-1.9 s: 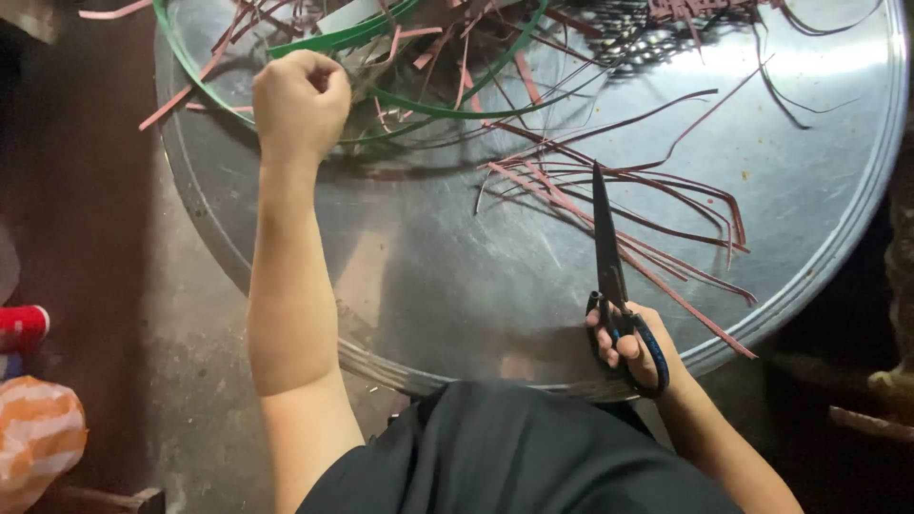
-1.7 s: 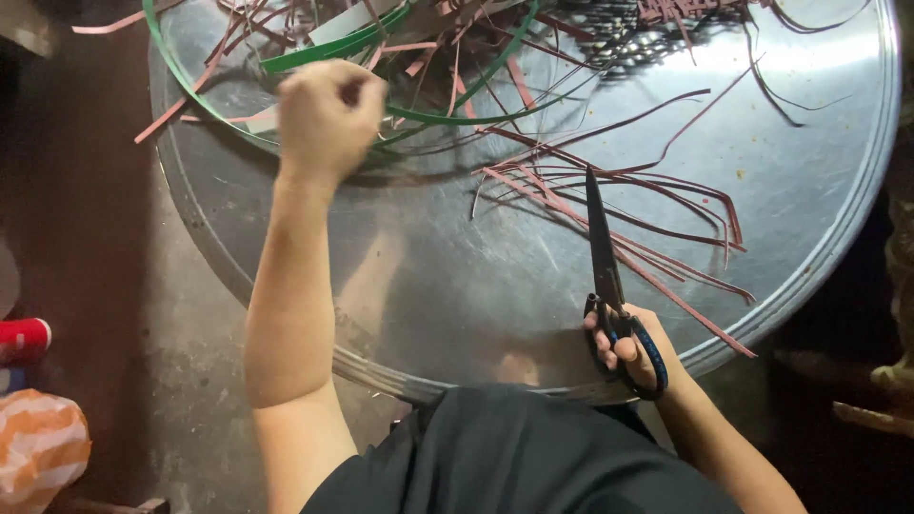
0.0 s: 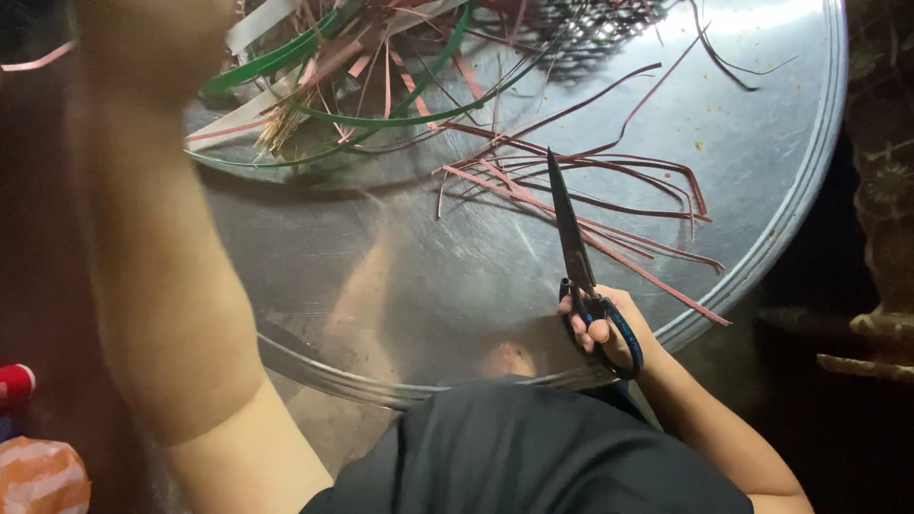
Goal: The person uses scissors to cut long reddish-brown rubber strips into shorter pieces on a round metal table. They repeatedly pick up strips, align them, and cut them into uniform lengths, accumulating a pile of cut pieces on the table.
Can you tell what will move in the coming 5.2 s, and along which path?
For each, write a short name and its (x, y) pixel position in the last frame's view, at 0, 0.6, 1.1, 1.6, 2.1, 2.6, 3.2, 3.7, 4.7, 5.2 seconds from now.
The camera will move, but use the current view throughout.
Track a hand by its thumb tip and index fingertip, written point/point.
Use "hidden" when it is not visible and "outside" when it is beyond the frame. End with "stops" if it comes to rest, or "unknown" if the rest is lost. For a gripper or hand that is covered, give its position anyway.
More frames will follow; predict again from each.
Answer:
black-handled scissors: (581, 278) (541, 292) (529, 284) (535, 281) (518, 290) stops
long reddish-brown strip: (36, 61) (125, 114) (212, 166) (469, 182) (424, 90) (396, 68) (444, 96) (408, 88) (325, 227) (645, 392)
right hand: (597, 330)/(566, 306) (547, 318)/(569, 282) (552, 319)/(576, 289) (563, 312)/(581, 280) (708, 299)/(668, 257) (496, 276)/(485, 281) (457, 293)/(462, 316) (521, 326)/(487, 322) (575, 307)/(564, 339) (531, 304)/(518, 314)

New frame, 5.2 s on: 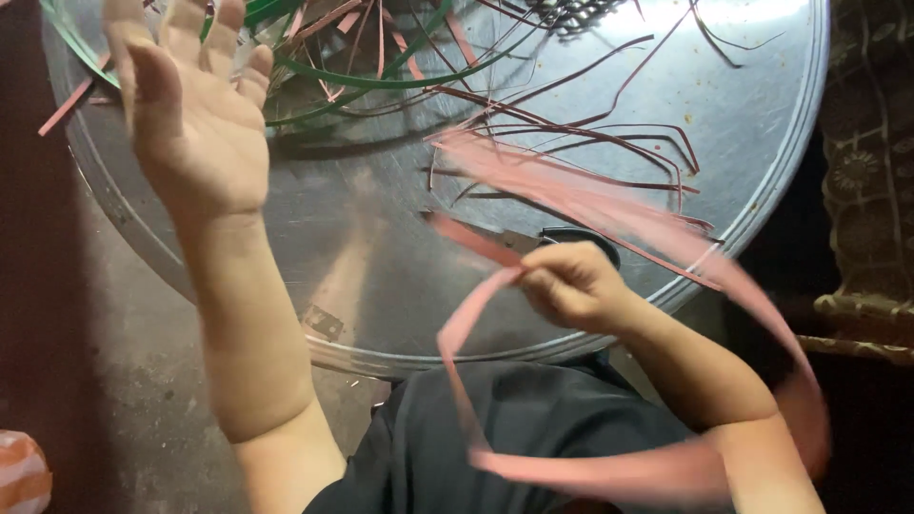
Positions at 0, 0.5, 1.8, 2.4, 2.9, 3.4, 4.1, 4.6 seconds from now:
long reddish-brown strip: (643, 357) (459, 116) (364, 210) (353, 220) (344, 219) (334, 220) (358, 275) (375, 297)
left hand: (141, 49)/outside (483, 189)/(514, 194) (262, 106)/(271, 114) (88, 91)/(181, 42) (139, 50)/(165, 68) (125, 62)/(138, 95) outside/(11, 94) (236, 110)/(256, 123)
right hand: (529, 272)/(515, 283) (510, 196)/(495, 215) (475, 299)/(480, 327) (489, 323)/(495, 350) (488, 329)/(489, 350) (487, 333)/(484, 351) (556, 331)/(512, 281) (563, 292)/(565, 257)

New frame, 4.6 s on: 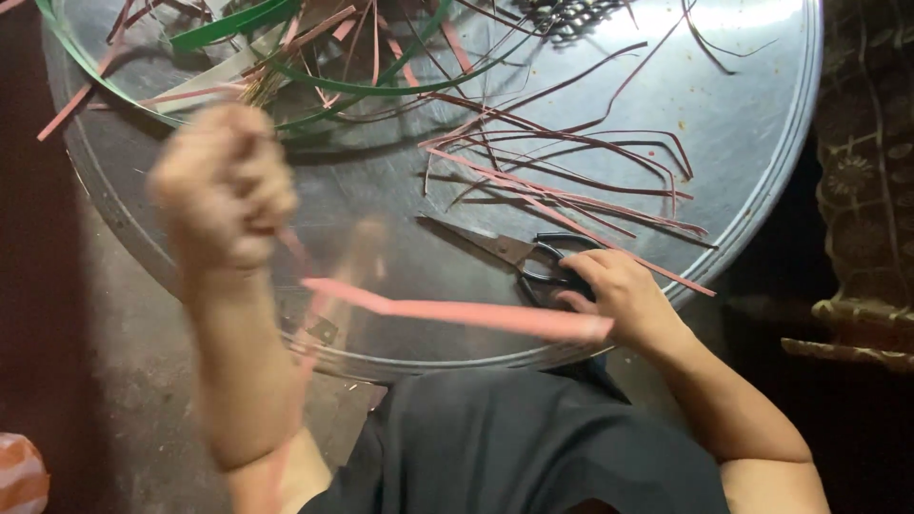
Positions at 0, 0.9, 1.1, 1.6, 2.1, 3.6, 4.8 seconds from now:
black-handled scissors: (521, 257) (534, 306) (538, 317) (536, 316) (534, 301) (601, 269) (571, 239)
long reddish-brown strip: (374, 303) (417, 281) (418, 286) (432, 293) (449, 311) (377, 264) (505, 86)
bent reddish-brown strip piece: hidden hidden hidden hidden hidden (509, 207) (598, 54)
left hand: (236, 117)/(256, 130) (397, 165)/(416, 198) (413, 178)/(426, 210) (433, 197)/(443, 224) (471, 222)/(478, 242) (505, 80)/(508, 101) (528, 147)/(494, 99)
right hand: (563, 297)/(564, 262) (559, 362)/(535, 317) (535, 375)/(526, 352) (586, 363)/(520, 338) (605, 359)/(522, 335) (633, 321)/(570, 313) (549, 276)/(552, 283)

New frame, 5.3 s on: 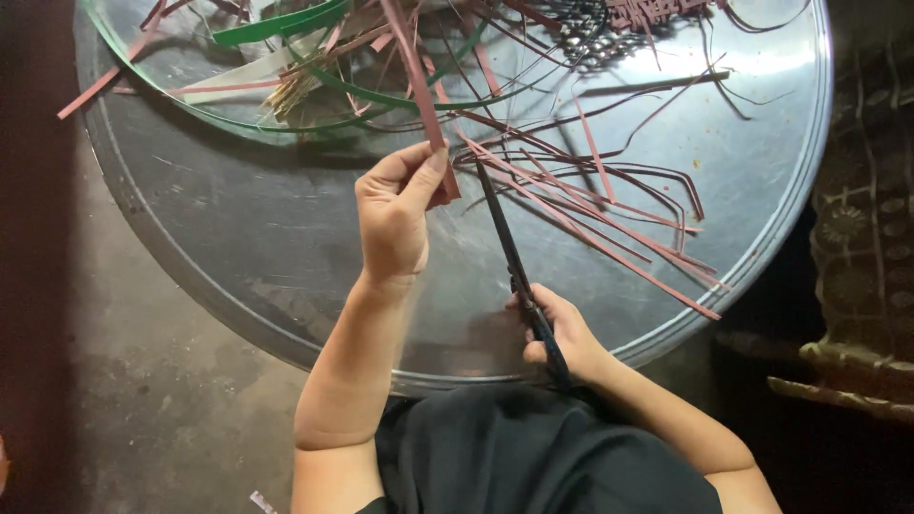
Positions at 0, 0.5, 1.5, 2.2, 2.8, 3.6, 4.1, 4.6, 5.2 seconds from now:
black-handled scissors: (521, 286) (493, 271) (505, 268) (505, 266) (507, 266) (511, 273) (515, 302) stops
long reddish-brown strip: (421, 93) (391, 79) (423, 81) (427, 83) (428, 84) (441, 88) (418, 118) (439, 124) (429, 122)
left hand: (444, 149)/(447, 146) (419, 131)/(418, 132) (453, 154)/(452, 156) (451, 151)/(453, 152) (455, 149)/(454, 153) (456, 154)/(461, 156) (443, 142)/(451, 153) (476, 157)/(473, 178) (466, 153)/(462, 176)
right hand: (520, 358)/(507, 306) (489, 342)/(484, 285) (522, 341)/(496, 282) (519, 335)/(495, 281) (515, 316)/(503, 291) (509, 325)/(507, 302) (530, 371)/(522, 342) (549, 369)/(522, 339) (528, 356)/(521, 333)

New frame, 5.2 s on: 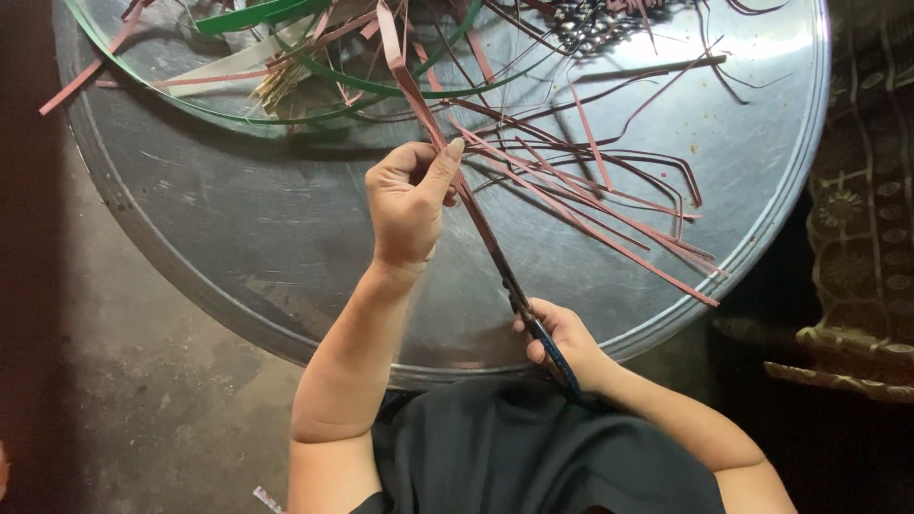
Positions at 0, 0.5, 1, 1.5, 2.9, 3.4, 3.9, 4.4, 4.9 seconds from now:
black-handled scissors: (516, 294) (520, 297) (521, 294) (519, 288) (532, 290) (523, 295) (527, 295) (535, 289) (535, 294)
long reddish-brown strip: (421, 114) (420, 118) (424, 120) (432, 125) (429, 125) (410, 126) (406, 124) (445, 138) (443, 142)
left hand: (459, 145)/(456, 169) (452, 139)/(454, 160) (460, 151)/(458, 167) (463, 151)/(464, 169) (448, 146)/(453, 144) (424, 140)/(432, 133) (422, 137)/(430, 129) (466, 157)/(474, 165) (437, 147)/(452, 132)
right hand: (526, 350)/(518, 327) (528, 361)/(523, 333) (552, 360)/(518, 324) (538, 350)/(523, 317) (566, 367)/(526, 319) (558, 376)/(519, 317) (565, 376)/(524, 318) (567, 359)/(528, 307) (546, 350)/(535, 320)

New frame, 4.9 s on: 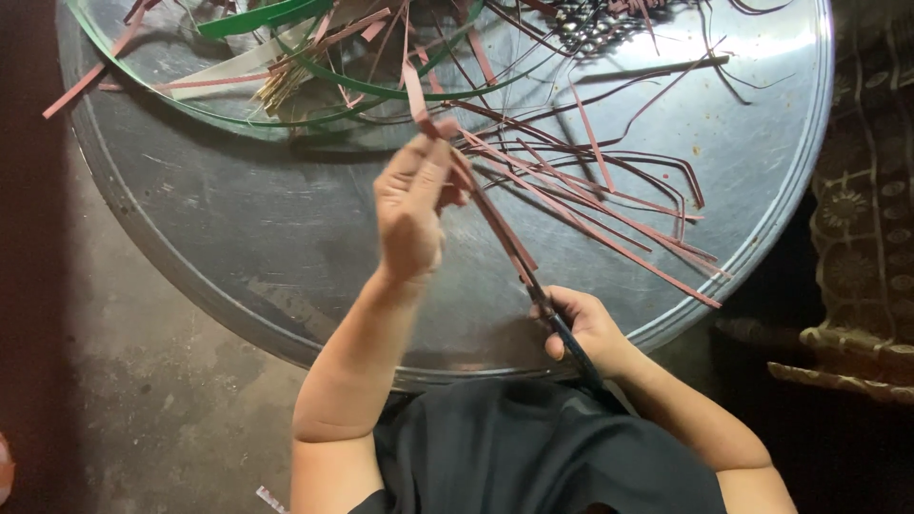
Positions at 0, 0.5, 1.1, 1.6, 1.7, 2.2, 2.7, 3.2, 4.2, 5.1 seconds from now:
black-handled scissors: (537, 294) (535, 305) (545, 308) (543, 306) (543, 306) (536, 313) (540, 316) (549, 319) (551, 313) (552, 305)
long reddish-brown strip: (446, 143) (425, 158) (443, 144) (446, 144) (444, 144) (426, 151) (427, 144) (426, 145) (452, 153) (455, 152)
left hand: (439, 148)/(455, 133) (413, 136)/(418, 138) (455, 155)/(454, 163) (456, 155)/(457, 166) (456, 155)/(456, 166) (425, 147)/(428, 134) (445, 150)/(428, 133) (439, 147)/(424, 132) (469, 166)/(453, 154) (466, 162)/(459, 165)
right hand: (548, 351)/(537, 320) (554, 365)/(535, 327) (569, 367)/(535, 321) (550, 361)/(538, 327) (548, 359)/(539, 328) (548, 366)/(536, 335) (561, 372)/(530, 330) (585, 375)/(530, 328) (563, 365)/(544, 325) (551, 363)/(558, 328)

